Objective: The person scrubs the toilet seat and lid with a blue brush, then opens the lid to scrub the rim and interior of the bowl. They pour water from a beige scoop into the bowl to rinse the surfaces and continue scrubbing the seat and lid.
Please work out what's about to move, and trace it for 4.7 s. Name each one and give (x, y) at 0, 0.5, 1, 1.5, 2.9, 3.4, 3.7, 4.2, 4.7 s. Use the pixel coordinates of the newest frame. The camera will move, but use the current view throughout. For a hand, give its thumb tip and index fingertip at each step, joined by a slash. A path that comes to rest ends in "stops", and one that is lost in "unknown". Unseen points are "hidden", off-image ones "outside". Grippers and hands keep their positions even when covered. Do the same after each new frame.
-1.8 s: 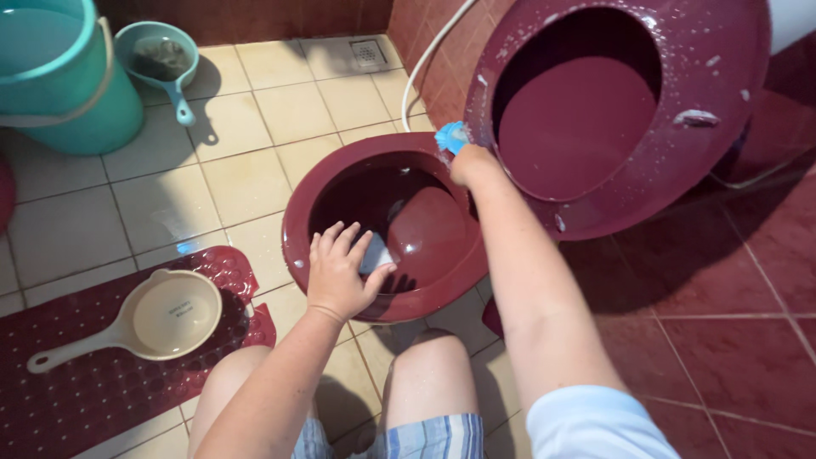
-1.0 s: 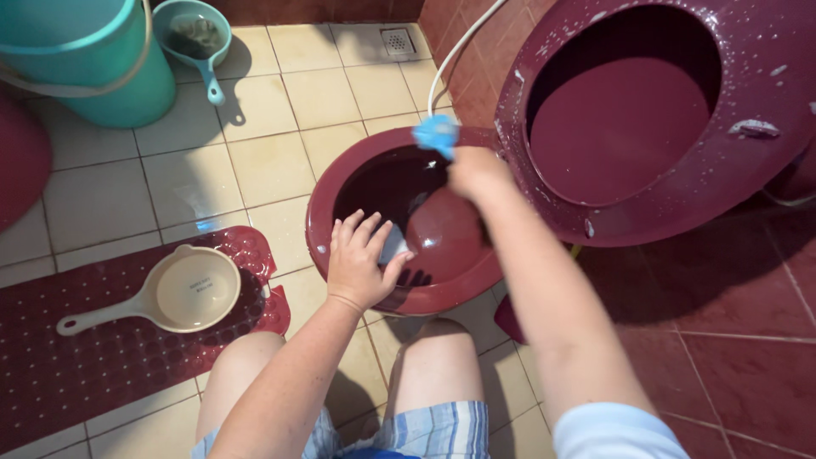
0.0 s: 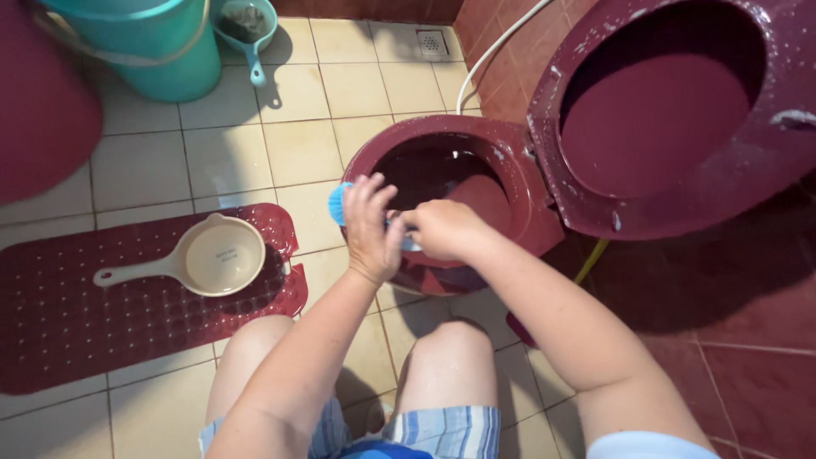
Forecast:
blue scrub brush: (343, 207) (473, 285) (547, 283) (546, 275) (486, 274) (479, 194) (402, 205) (431, 181) (458, 176)
left hand: (398, 219)/(386, 190) (367, 213)/(361, 190) (416, 221)/(404, 193) (409, 220)/(397, 196) (410, 221)/(400, 200) (409, 217)/(402, 197) stops
right hand: (414, 229)/(394, 215) (513, 312)/(483, 290) (578, 326)/(559, 294) (567, 318)/(555, 291) (518, 314)/(510, 279) (472, 191)/(467, 195) (414, 204)/(405, 193) (427, 194)/(426, 182) (463, 196)/(470, 199)

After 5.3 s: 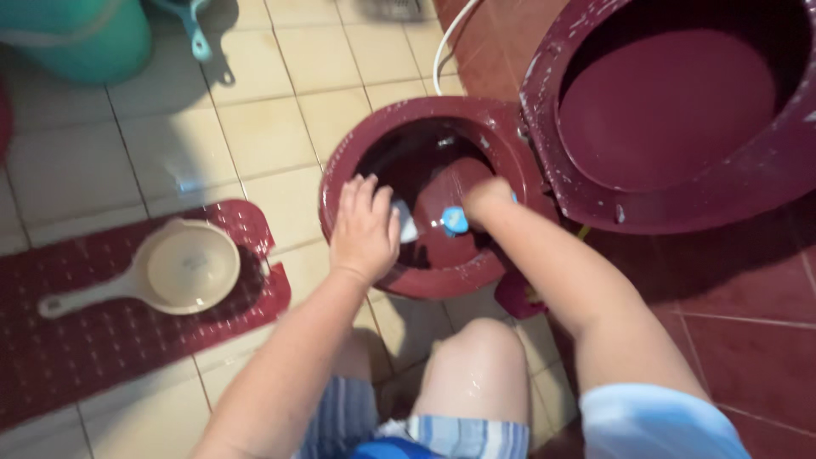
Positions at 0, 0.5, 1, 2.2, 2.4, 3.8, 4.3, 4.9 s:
blue scrub brush: (458, 219) (441, 179) (450, 166) (472, 224) (479, 205) (419, 168) (426, 242) (381, 198)
left hand: (397, 206)/(388, 180) (391, 206)/(380, 184) (389, 210)/(379, 190) (389, 212)/(379, 193) (388, 211)/(379, 194) (387, 210)/(380, 182) stops
right hand: (479, 200)/(479, 194) (464, 182)/(465, 182) (481, 174)/(475, 162) (498, 206)/(497, 196) (502, 199)/(503, 190) (424, 166)/(413, 160) (382, 202)/(374, 215) (390, 213)/(384, 209)

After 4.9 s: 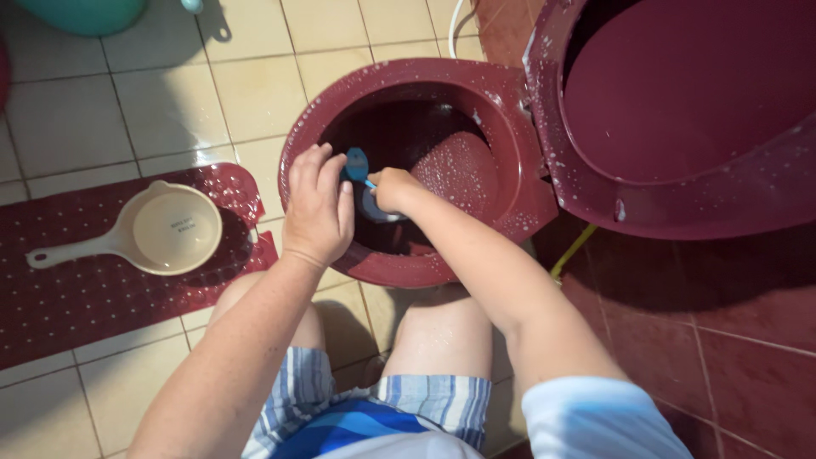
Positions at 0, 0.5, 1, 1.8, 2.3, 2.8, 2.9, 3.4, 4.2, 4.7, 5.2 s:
blue scrub brush: (363, 176) (383, 147) (365, 218) (371, 223) (401, 242) (417, 165) (429, 196) (427, 211) (423, 216) (452, 218) (451, 198)
left hand: (347, 186)/(341, 155) (346, 185)/(340, 155) (334, 182)/(330, 153) (337, 182)/(332, 152) (336, 183)/(330, 154) (340, 182)/(331, 152) (342, 179)/(339, 154) (340, 180)/(336, 164) (314, 159)/(258, 138) (342, 174)/(299, 130) (367, 188)/(346, 200)
right hand: (371, 192)/(366, 187) (410, 176)/(404, 163) (394, 226)/(389, 228) (392, 222)/(381, 225) (414, 242)/(395, 244) (433, 179)/(430, 171) (452, 186)/(454, 178) (457, 205)/(453, 199) (464, 216)/(464, 209) (484, 200)/(484, 193) (477, 191)/(478, 187)

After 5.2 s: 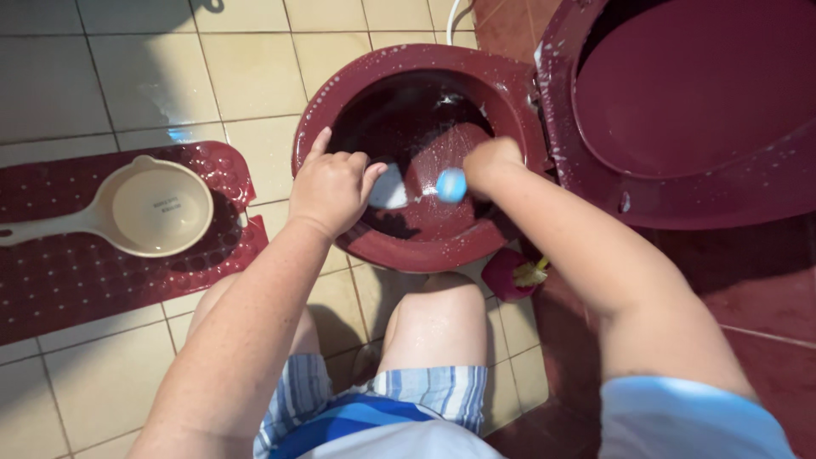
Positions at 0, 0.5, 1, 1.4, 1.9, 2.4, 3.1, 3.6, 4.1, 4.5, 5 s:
blue scrub brush: (454, 185) (452, 165) (433, 134) (458, 136) (461, 166) (374, 204) (382, 199) (370, 199) (411, 194) (421, 197) (415, 239)
right hand: (480, 178)/(480, 175) (479, 173)/(478, 168) (466, 161)/(464, 155) (488, 169)/(488, 156) (488, 180)/(490, 174) (387, 212)/(381, 217) (379, 190)/(371, 194) (373, 192)/(368, 199) (432, 192)/(435, 190) (455, 200)/(450, 196) (438, 236)/(418, 244)

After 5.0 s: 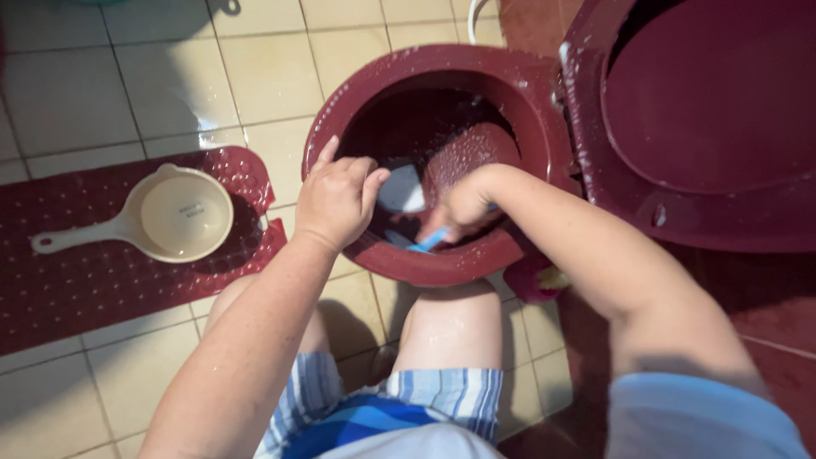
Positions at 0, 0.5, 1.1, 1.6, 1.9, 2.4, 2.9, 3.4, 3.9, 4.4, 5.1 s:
blue scrub brush: (431, 240) (387, 204) (440, 187) (437, 177) (434, 180) (463, 161) (553, 166) (600, 185) (679, 118) (632, 106) outside
beige water scoop: (175, 215) (175, 215) (175, 215) (159, 220) (178, 207) (147, 182) outside hidden hidden hidden hidden
left hand: (383, 170)/(371, 172) (379, 171)/(370, 170) (285, 177)/(265, 151) (208, 264)/(203, 251) (201, 251)/(210, 239) (126, 313)/(172, 283) (524, 360)/(542, 324) (754, 351)/(713, 335) outside (615, 262)/(629, 188) unknown
right hand: (455, 237)/(434, 244) (387, 218)/(367, 210) (462, 193)/(457, 184) (450, 202)/(435, 167) (438, 203)/(430, 171) (459, 168)/(445, 168) (534, 193)/(520, 188) (611, 193)/(575, 167) (705, 152)/(660, 111) (629, 89)/(595, 115) (661, 5)/outside

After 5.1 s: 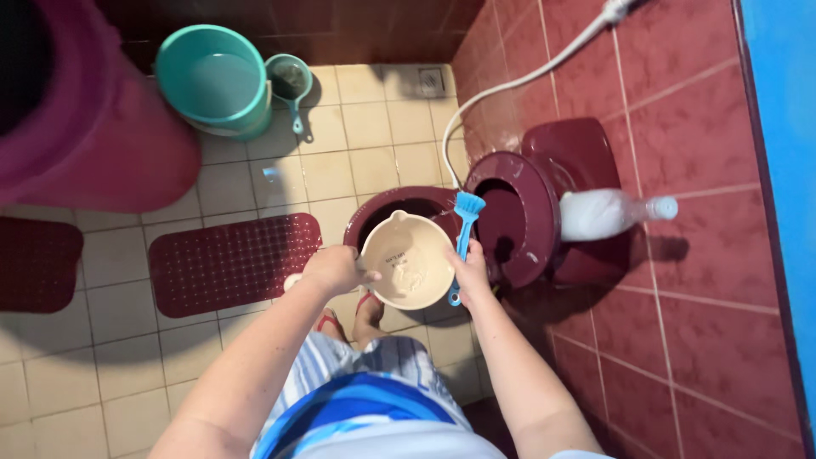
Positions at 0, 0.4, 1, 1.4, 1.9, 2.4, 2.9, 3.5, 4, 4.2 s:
blue scrub brush: (464, 237) (398, 223) (136, 124) (148, 154) (198, 161) (343, 212) (445, 240) (456, 233) (417, 208) hidden
beige water scoop: (404, 261) (281, 203) outside outside outside (250, 209) (406, 240) (409, 226) (377, 212) (351, 220)
left hand: (378, 279)/(353, 269) (276, 253)/(273, 255) outside outside outside (190, 256)/(198, 260) (389, 280)/(381, 278) (393, 260)/(389, 258) (357, 249)/(354, 245) (334, 259)/(331, 258)
right hand: (450, 250)/(457, 239) (392, 218)/(388, 219) (132, 131)/(132, 128) (141, 158)/(141, 154) (194, 175)/(201, 163) (335, 216)/(334, 206) (438, 256)/(445, 246) (451, 247)/(458, 234) (415, 235)/(416, 231) (384, 257)/(384, 258)

